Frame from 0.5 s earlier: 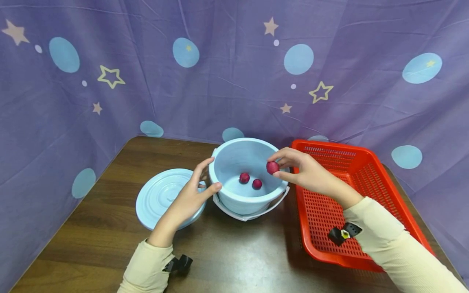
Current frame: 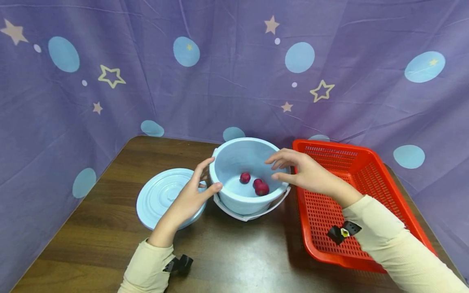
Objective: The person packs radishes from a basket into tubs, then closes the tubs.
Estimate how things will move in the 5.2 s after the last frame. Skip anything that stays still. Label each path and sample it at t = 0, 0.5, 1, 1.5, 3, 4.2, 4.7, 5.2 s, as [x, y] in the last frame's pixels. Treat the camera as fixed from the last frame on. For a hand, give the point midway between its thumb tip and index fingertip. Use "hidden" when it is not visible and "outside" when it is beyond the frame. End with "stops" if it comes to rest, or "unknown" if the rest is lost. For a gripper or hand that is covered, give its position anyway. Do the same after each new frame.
red radish: hidden [311, 179] [311, 179] [311, 179] [315, 173] [312, 151] [295, 153] [276, 159]
right hand: [264, 171] [285, 156] [303, 160] [309, 173] [308, 171] [307, 150] [288, 151] [270, 158]

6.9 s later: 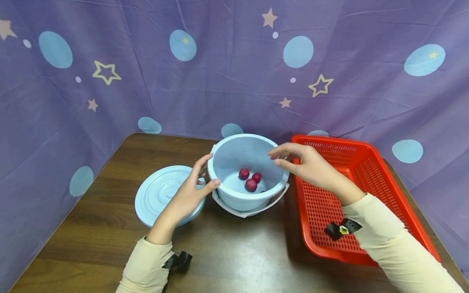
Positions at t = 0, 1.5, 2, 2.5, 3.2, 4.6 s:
red radish: [315, 164] [315, 164] [315, 164] [315, 164] [320, 160] [296, 146]
right hand: [266, 160] [313, 157] [310, 163] [309, 165] [313, 160] [290, 145]

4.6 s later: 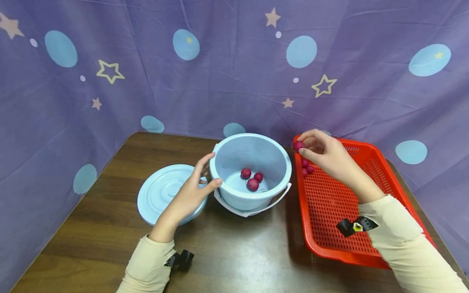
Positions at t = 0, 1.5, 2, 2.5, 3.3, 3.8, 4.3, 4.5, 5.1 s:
red radish: [298, 146] [256, 171] hidden hidden hidden hidden hidden hidden hidden
red radish: [310, 169] [310, 169] [310, 169] [310, 169] [311, 170] [315, 169] [314, 151] [313, 146] [294, 147]
right hand: [293, 146] [252, 170] [275, 149] [295, 152] [303, 171] [307, 171] [306, 153] [304, 148] [285, 148]

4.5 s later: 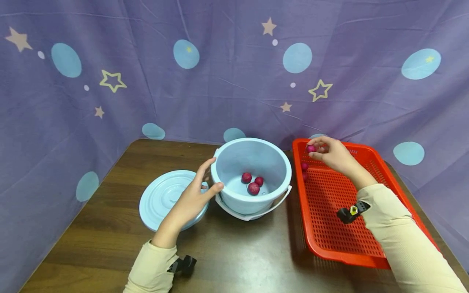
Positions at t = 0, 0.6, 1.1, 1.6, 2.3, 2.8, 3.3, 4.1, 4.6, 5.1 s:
red radish: [311, 149] [293, 150] [279, 164] [266, 191] stops
red radish: [305, 176] [305, 176] [305, 176] [305, 176] [305, 176] [305, 176] [305, 176] [310, 174] [313, 170] [316, 162]
right hand: [303, 150] [284, 150] [271, 165] [277, 159] [295, 159] [302, 171] [299, 175] [298, 178] [305, 171] [308, 163]

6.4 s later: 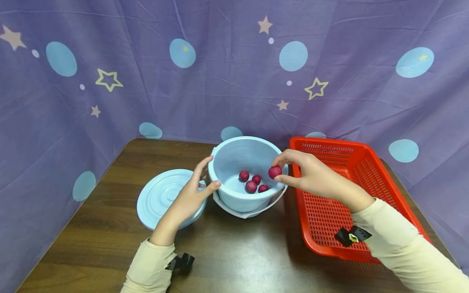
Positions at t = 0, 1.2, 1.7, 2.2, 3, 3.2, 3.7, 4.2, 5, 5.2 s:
red radish: [301, 165] [301, 165] [301, 165] [301, 165] [301, 165] [301, 163] [303, 164] [309, 163] [311, 156] [310, 155]
right hand: [269, 175] [277, 160] [289, 148] [296, 152] [298, 162] [295, 162] [295, 164] [302, 163] [303, 157] [302, 156]

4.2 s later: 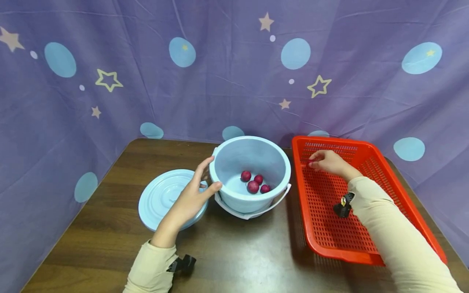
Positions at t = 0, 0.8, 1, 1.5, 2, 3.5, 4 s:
red radish: [311, 164] [313, 157] [312, 156] [308, 153] [298, 153] [249, 179] [250, 184]
right hand: [304, 163] [306, 157] [305, 156] [301, 152] [291, 153] [240, 181] [241, 185]

